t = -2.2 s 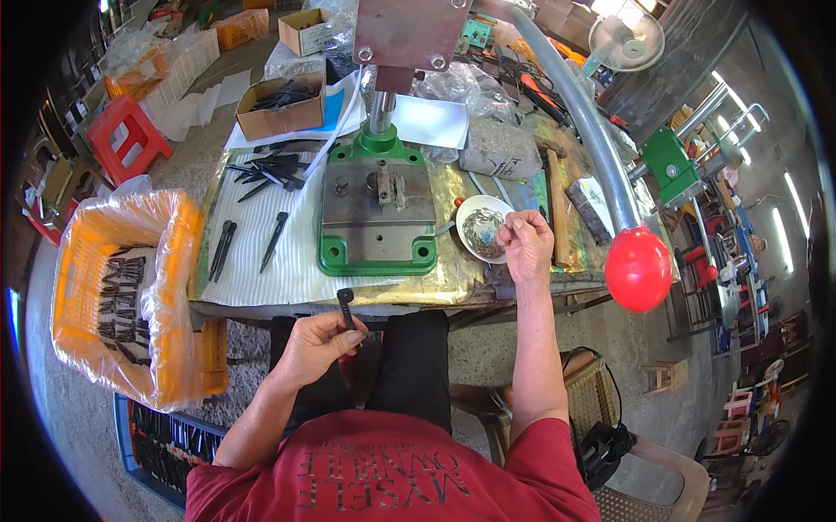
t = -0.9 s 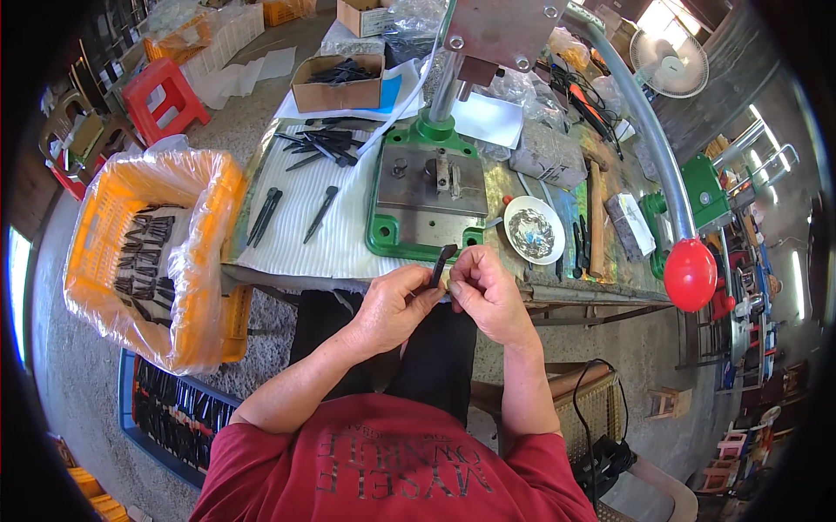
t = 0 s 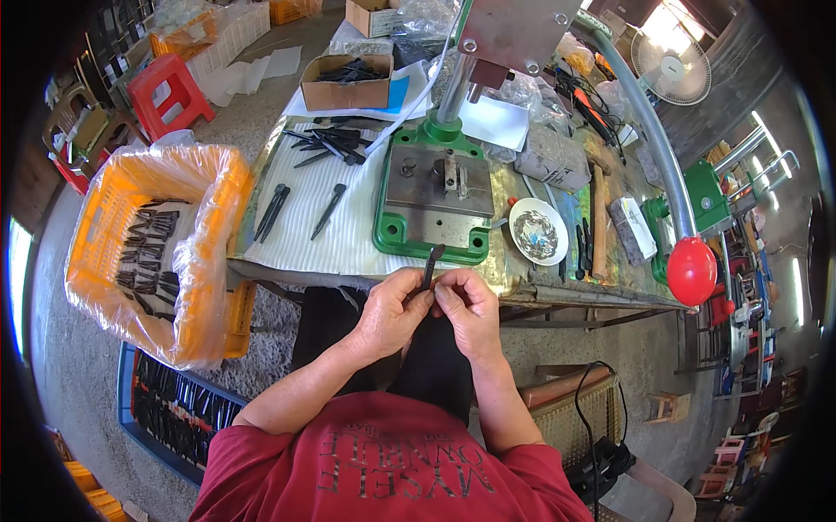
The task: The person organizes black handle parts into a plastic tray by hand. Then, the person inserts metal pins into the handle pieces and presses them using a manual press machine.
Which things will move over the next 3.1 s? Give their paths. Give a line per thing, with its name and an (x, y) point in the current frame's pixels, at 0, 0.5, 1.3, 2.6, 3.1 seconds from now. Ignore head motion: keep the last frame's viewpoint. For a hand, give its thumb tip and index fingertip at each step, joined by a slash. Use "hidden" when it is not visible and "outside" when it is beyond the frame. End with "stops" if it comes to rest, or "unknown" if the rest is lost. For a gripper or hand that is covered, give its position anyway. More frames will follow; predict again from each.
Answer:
black plastic handle piece: (430, 269) (406, 261) (399, 262) (389, 232) (427, 122)
left hand: (433, 294)/(434, 286) (420, 283)/(428, 277) (405, 270)/(418, 264) (399, 237)/(407, 234) (436, 138)/(438, 136)
right hand: (442, 286)/(442, 283) (460, 281)/(459, 278) (437, 298)/(444, 276) (450, 286)/(446, 267) (468, 293)/(454, 281)

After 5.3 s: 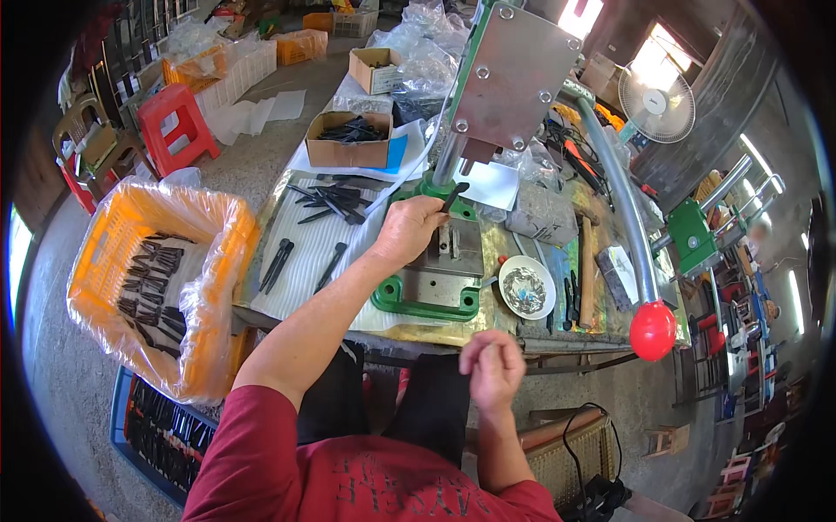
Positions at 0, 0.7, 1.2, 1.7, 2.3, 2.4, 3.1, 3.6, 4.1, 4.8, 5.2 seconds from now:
black plastic handle piece: (449, 202) (450, 201) (450, 202) (450, 202) (451, 201) (449, 202) (448, 202) (417, 187) (360, 205) (320, 245) (326, 267)
press lever with red ball knob: (652, 330) (650, 323) (667, 324) (547, 322) (635, 323) (636, 321) (568, 329) (619, 328) (646, 323) (652, 317) (654, 318)
left hand: (445, 215)/(444, 209) (447, 213)/(444, 208) (445, 214)/(443, 208) (449, 218)/(443, 212) (447, 216)/(443, 207) (447, 216)/(442, 209) (446, 219)/(440, 210) (428, 195)/(430, 195) (372, 209)/(381, 207) (328, 260)/(318, 252) (331, 263)/(317, 260)
right hand: (493, 344)/(484, 334) (666, 314)/(662, 285) (696, 286)/(673, 289) (530, 301)/(536, 308) (657, 294)/(634, 300) (662, 292)/(636, 299) (550, 315)/(553, 314) (632, 315)/(616, 305) (662, 344)/(655, 289) (664, 345)/(677, 280) (662, 346)/(683, 281)

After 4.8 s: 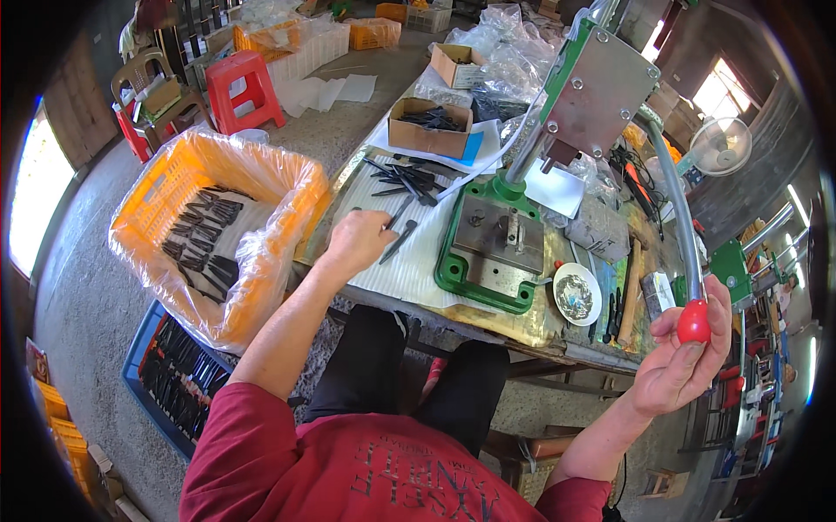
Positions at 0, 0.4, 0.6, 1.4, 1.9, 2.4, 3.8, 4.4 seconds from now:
black plastic handle piece: (396, 217) (395, 239) stops
black plastic handle piece: hidden hidden hidden (430, 202) (470, 282) (456, 289) (459, 302) (469, 292)
left hand: (397, 233)/(388, 224) (398, 237)/(384, 233) (408, 195)/(407, 190) (431, 194)/(437, 187) (472, 279)/(479, 269) (469, 304)/(473, 302) (469, 316)/(474, 315) (482, 307)/(485, 307)
right hand: (702, 346)/(718, 292) (701, 348)/(723, 294) (707, 359)/(732, 300) (600, 329)/(606, 307) (484, 319)/(479, 321) (579, 307)/(580, 305) (581, 295)/(585, 288) (577, 297)/(585, 290)

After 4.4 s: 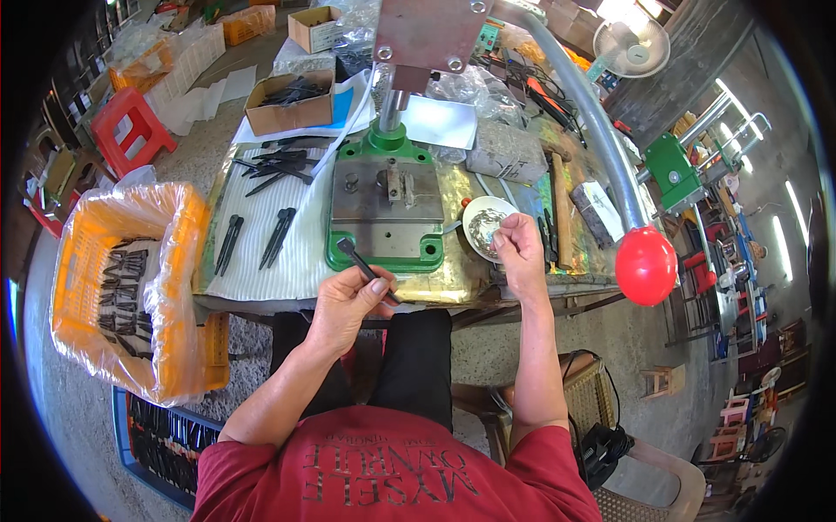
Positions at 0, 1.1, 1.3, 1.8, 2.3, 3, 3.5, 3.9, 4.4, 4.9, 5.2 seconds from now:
black plastic handle piece: (366, 269) (367, 268) (367, 268) (367, 269) (357, 264) (363, 151) (376, 145) (382, 146) (395, 147) stops
left hand: (384, 281)/(390, 279) (375, 271)/(389, 271) (376, 273)/(389, 272) (380, 276)/(389, 276) (374, 272)/(382, 270) (375, 162)/(377, 161) (383, 157)/(384, 154) (386, 159)/(387, 154) (395, 162)/(391, 155) stops
right hand: (497, 235)/(503, 224) (413, 297)/(425, 280) (412, 298)/(424, 281) (411, 298)/(424, 280) (408, 288)/(426, 271) (427, 295)/(428, 282) (432, 298)/(435, 287) (435, 299)/(436, 289) (436, 299)/(436, 291) (516, 279)/(514, 274) (634, 296)/(640, 245)

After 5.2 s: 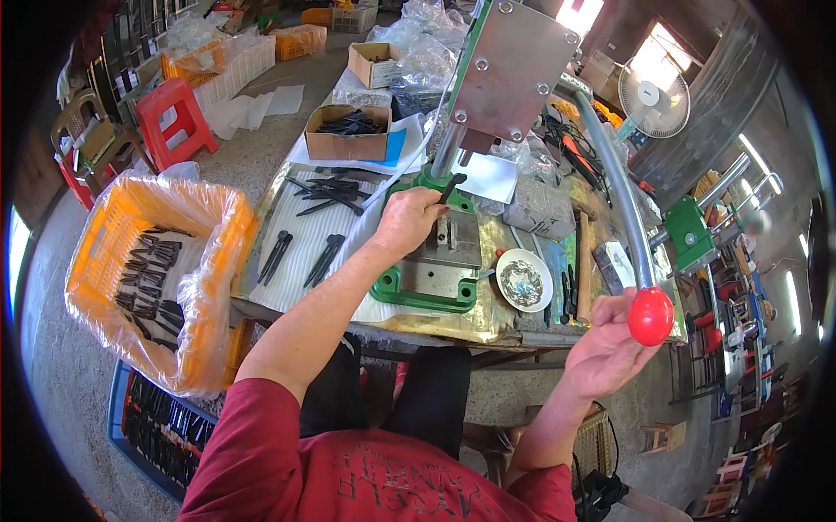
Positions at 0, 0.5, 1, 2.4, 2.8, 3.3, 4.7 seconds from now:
black plastic handle piece: (447, 193) (447, 192) (448, 193) (448, 194) (450, 193) (447, 187) (321, 193)
press lever with red ball knob: (650, 316) (649, 317) (649, 317) (650, 320) (546, 307) (609, 326) (653, 310)
left hand: (445, 208)/(441, 204) (447, 207)/(441, 204) (448, 207)/(442, 204) (443, 211)/(439, 207) (448, 210)/(440, 204) (442, 205)/(438, 200) (333, 219)/(328, 220)
right hand: (641, 342)/(650, 300) (670, 341)/(665, 275) (690, 307)/(660, 285) (677, 278)/(644, 296) (526, 291)/(533, 295) (608, 300)/(598, 305) (679, 346)/(704, 304)

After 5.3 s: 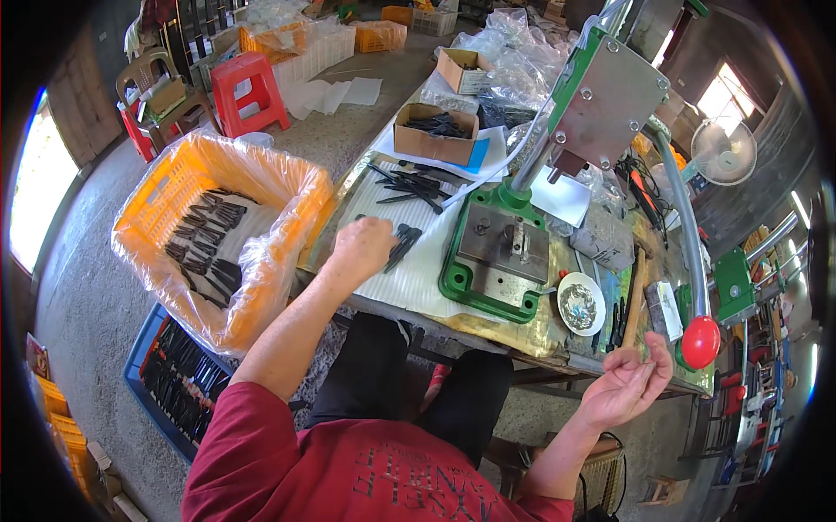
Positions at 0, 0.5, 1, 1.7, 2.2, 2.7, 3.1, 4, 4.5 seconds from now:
black plastic handle piece: hidden (382, 173) (383, 182) (481, 312) (489, 324) (488, 330) (473, 334) (469, 336) (471, 322)
left hand: (394, 239)/(383, 235) (391, 202)/(388, 195) (378, 201)/(377, 200) (454, 311)/(454, 315) (482, 321)/(485, 333) (480, 350)/(481, 352) (469, 355)/(471, 354) (466, 356)/(465, 359) (473, 342)/(474, 345)
right hand: (651, 364)/(661, 343) (612, 358)/(615, 340) (595, 356)/(594, 342) (523, 316)/(520, 303) (529, 297)/(522, 301) (531, 316)/(528, 314) (579, 302)/(581, 301) (579, 300)/(582, 299) (580, 302)/(585, 295)

